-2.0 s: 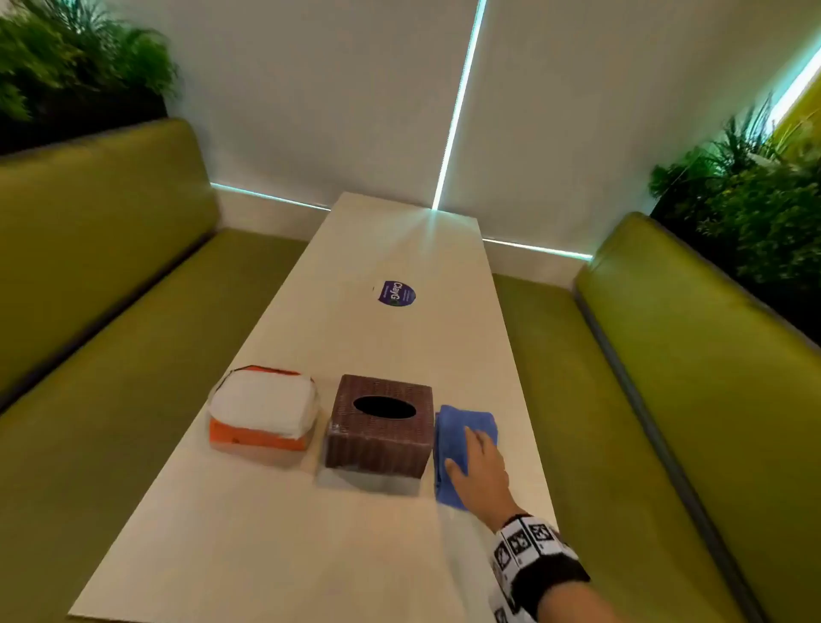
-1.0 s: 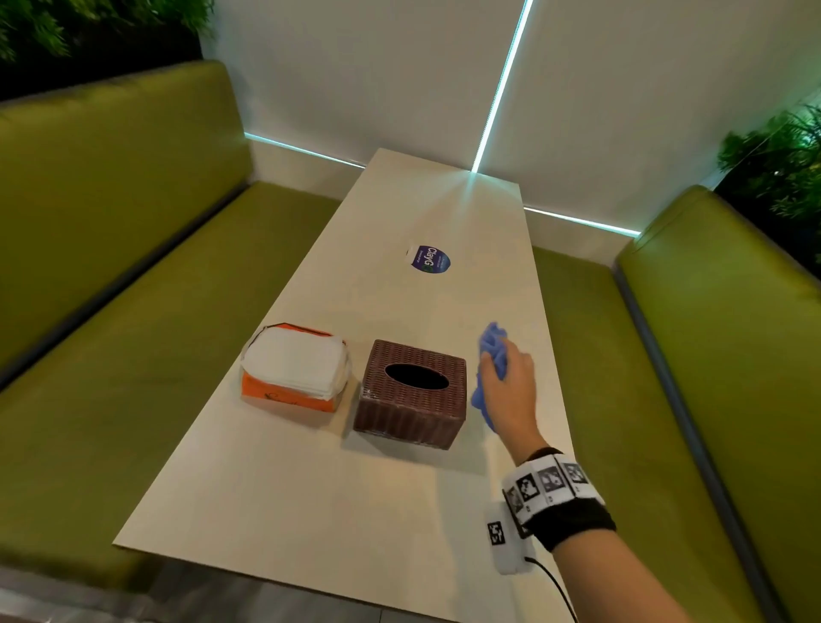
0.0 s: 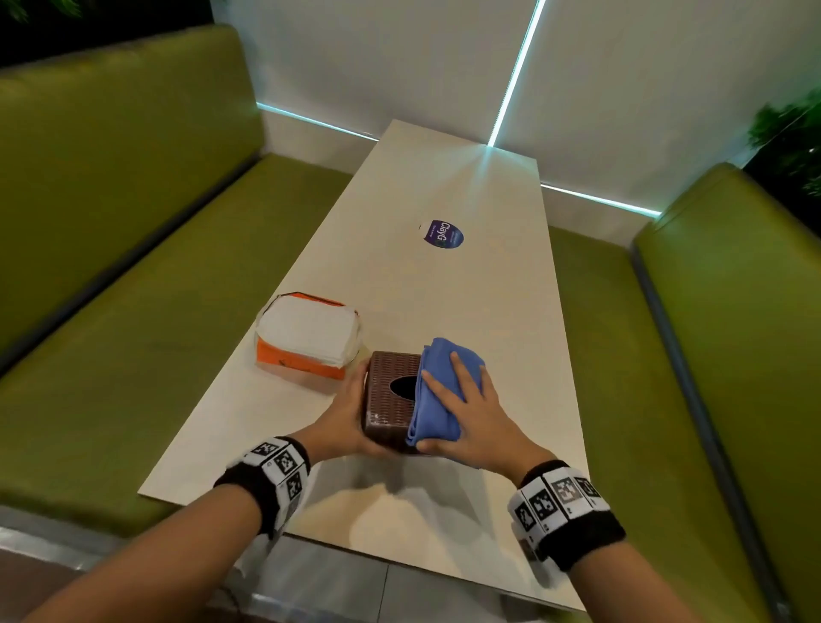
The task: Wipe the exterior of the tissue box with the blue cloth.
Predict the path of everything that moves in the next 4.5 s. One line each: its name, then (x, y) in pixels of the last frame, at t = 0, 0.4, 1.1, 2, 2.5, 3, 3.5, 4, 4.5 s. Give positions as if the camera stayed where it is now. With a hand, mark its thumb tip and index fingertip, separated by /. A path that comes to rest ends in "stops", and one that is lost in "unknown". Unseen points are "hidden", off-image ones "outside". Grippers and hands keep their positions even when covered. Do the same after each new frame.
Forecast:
blue cloth: (443, 385) (447, 389) (407, 397) (408, 386) (411, 388) (418, 383) (408, 389) (443, 379) (389, 383)
brown woven tissue box: (403, 401) (406, 408) (432, 404) (435, 407) (435, 404) (438, 406) (437, 406) (422, 405) (445, 402)
left hand: (398, 454)/(374, 354) (392, 456)/(380, 359) (409, 450)/(396, 359) (397, 445)/(382, 362) (399, 450)/(385, 373) (400, 450)/(383, 368) (402, 449)/(386, 369) (400, 455)/(377, 361) (382, 441)/(375, 384)
right hand: (420, 444)/(425, 373) (434, 398)/(432, 366) (415, 444)/(387, 409) (375, 434)/(377, 389) (400, 414)/(395, 381) (400, 415)/(388, 382) (413, 432)/(391, 402) (402, 394)/(419, 358) (357, 408)/(356, 380)

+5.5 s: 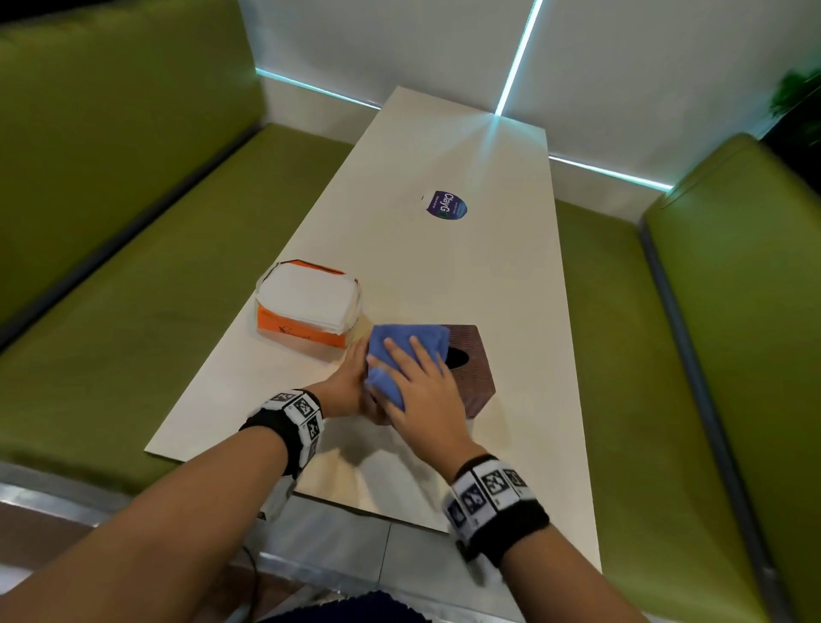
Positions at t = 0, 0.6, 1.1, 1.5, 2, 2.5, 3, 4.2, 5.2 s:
blue cloth: (404, 356) (420, 344) (430, 360) (448, 362) (434, 372) (500, 396) (514, 373) (422, 333) (482, 335)
brown woven tissue box: (446, 371) (440, 370) (438, 371) (425, 370) (435, 369) (432, 371) (443, 363) (448, 365) (431, 367)
left hand: (402, 401)/(380, 352) (407, 408)/(380, 337) (399, 402)/(374, 332) (400, 420)/(376, 326) (403, 418)/(372, 332) (403, 422)/(384, 327) (412, 418)/(400, 314) (393, 395)/(394, 332) (401, 404)/(397, 333)
right hand: (378, 390)/(372, 355) (388, 346)/(394, 322) (386, 375)/(398, 347) (404, 384)/(410, 346) (395, 412)/(401, 364) (502, 366)/(481, 368) (511, 331)/(494, 349) (387, 353)/(386, 319) (460, 348)/(453, 322)

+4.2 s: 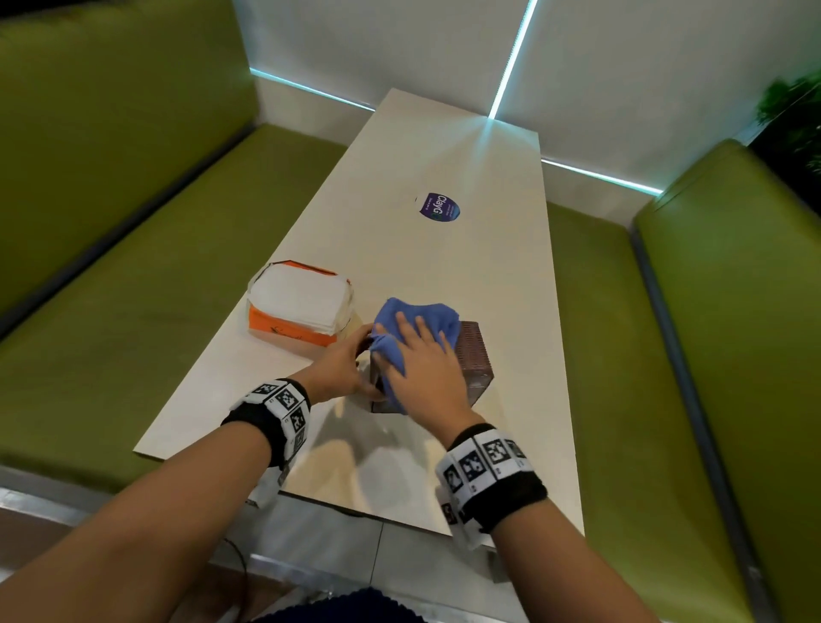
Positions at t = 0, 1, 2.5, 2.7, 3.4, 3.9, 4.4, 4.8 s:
blue cloth: (413, 334) (473, 337) (437, 344) (483, 351) (445, 347) (464, 352) (461, 347) (517, 374)
brown woven tissue box: (439, 366) (422, 368) (420, 373) (423, 369) (415, 370) (418, 371) (420, 373) (424, 367)
left hand: (385, 396)/(386, 333) (392, 404)/(389, 334) (390, 405)/(388, 336) (390, 405)/(390, 337) (389, 407)/(389, 336) (387, 408)/(387, 338) (393, 411)/(391, 339) (384, 404)/(379, 336)
right hand: (379, 354)/(378, 320) (451, 349)/(444, 324) (444, 380)/(427, 342) (477, 331)/(475, 349) (432, 330)/(449, 310) (463, 336)/(474, 325) (450, 338)/(460, 322) (541, 338)/(500, 347)

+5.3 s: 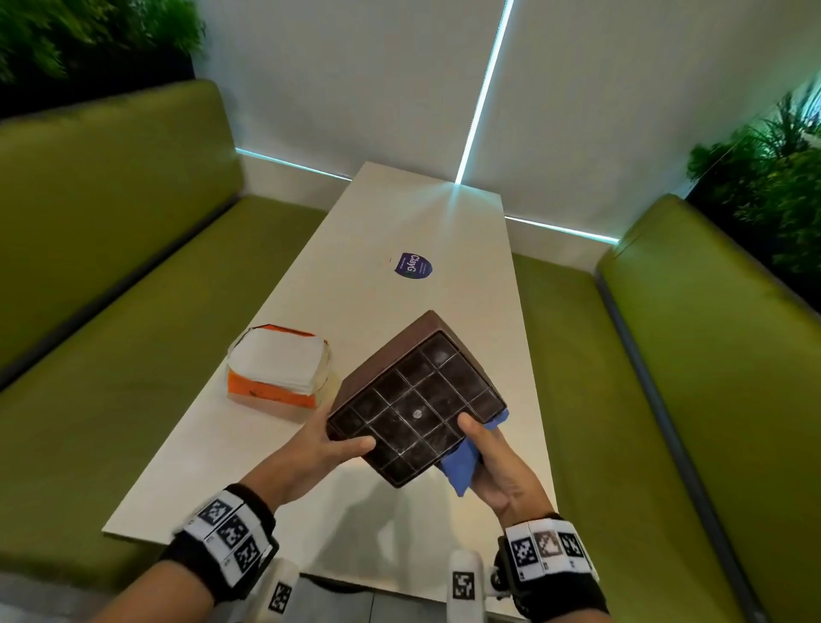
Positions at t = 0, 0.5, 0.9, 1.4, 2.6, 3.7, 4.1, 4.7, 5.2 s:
blue cloth: (464, 460) (468, 449) (480, 408) (413, 382) (447, 377) (485, 449) (483, 405) (446, 392) (452, 388)
brown woven tissue box: (417, 401) (409, 430) (406, 424) (403, 429) (408, 425) (407, 433) (406, 427) (406, 433) (405, 434)
left hand: (381, 450)/(370, 391) (397, 444)/(395, 354) (396, 457)/(380, 373) (406, 461)/(387, 379) (407, 465)/(389, 384) (369, 441)/(368, 367) (390, 459)/(369, 385) (395, 470)/(374, 395) (393, 472)/(373, 396)
right hand: (460, 431)/(441, 395) (431, 444)/(440, 380) (466, 402)/(478, 372) (390, 389)/(404, 359) (430, 386)/(435, 362) (458, 461)/(445, 413) (480, 390)/(481, 378) (432, 397)/(451, 374) (420, 395)/(438, 374)

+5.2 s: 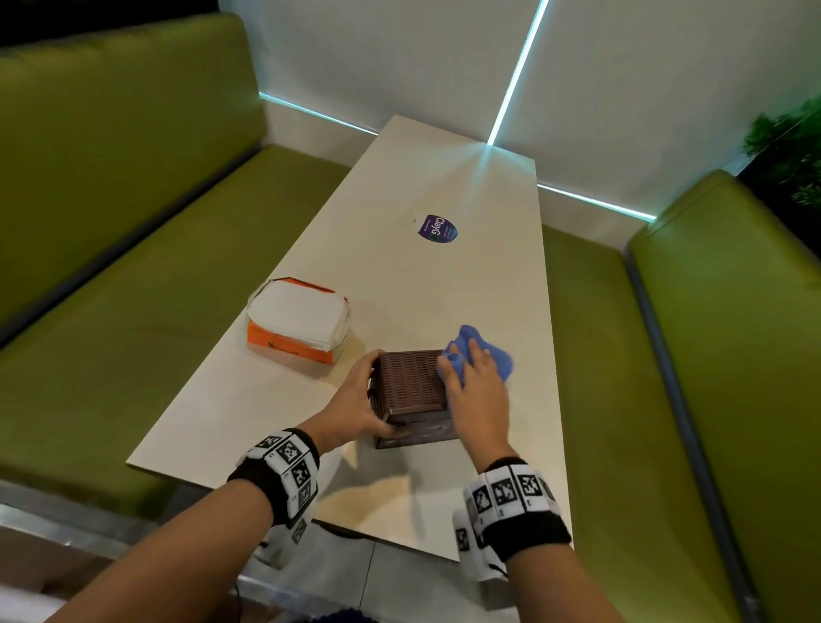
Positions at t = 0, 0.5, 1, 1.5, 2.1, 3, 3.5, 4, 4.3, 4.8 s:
blue cloth: (472, 356) (489, 377) (514, 418) (485, 445) (508, 337) (456, 327) (476, 333) (488, 351) (482, 381) (503, 397)
brown woven tissue box: (421, 397) (425, 395) (409, 382) (442, 379) (422, 379) (423, 382) (408, 360) (423, 382) (412, 334) (432, 377)
left hand: (407, 433)/(390, 357) (403, 432)/(390, 358) (379, 414)/(361, 351) (402, 414)/(394, 352) (417, 412)/(396, 336) (431, 403)/(413, 335) (392, 369)/(395, 337) (404, 376)/(408, 354) (392, 329)/(393, 319) (401, 421)/(364, 333)
right hand: (439, 360)/(458, 340) (482, 363)/(477, 359) (550, 403)/(504, 394) (473, 415)/(456, 384) (503, 328)/(508, 295) (403, 328)/(412, 297) (472, 309)/(451, 294) (498, 340)/(476, 306) (470, 365)/(496, 334) (489, 370)/(471, 369)

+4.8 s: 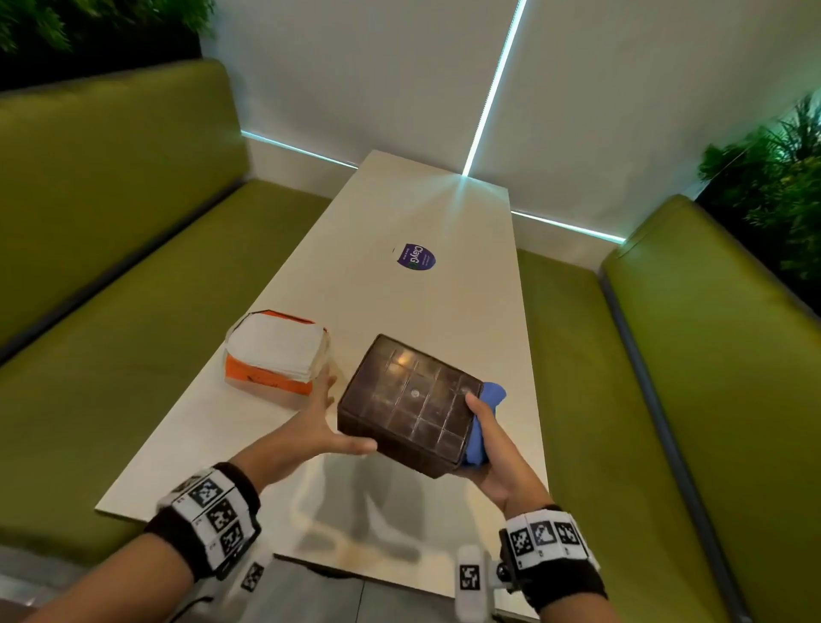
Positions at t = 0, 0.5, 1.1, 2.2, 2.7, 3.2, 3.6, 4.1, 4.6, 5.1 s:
blue cloth: (481, 421) (467, 411) (458, 406) (407, 401) (382, 369) (436, 405) (403, 368) (378, 382) (388, 384) (436, 379)
brown woven tissue box: (410, 405) (396, 416) (388, 411) (386, 417) (404, 416) (395, 411) (400, 411) (410, 416) (409, 419) (403, 415)
left hand: (380, 450)/(343, 362) (377, 465)/(359, 360) (374, 455)/(345, 365) (367, 459)/(362, 375) (368, 456)/(359, 374) (368, 456)/(361, 376) (367, 455)/(359, 377) (368, 449)/(356, 374) (366, 448)/(363, 384) (371, 460)/(363, 378)
right hand: (465, 395)/(449, 394) (449, 396)/(435, 397) (468, 384)/(443, 388) (395, 442)/(387, 411) (354, 385)/(361, 358) (395, 429)/(408, 399) (377, 378)/(376, 367) (342, 414)/(350, 382) (352, 421)/(356, 394) (423, 363)/(423, 380)

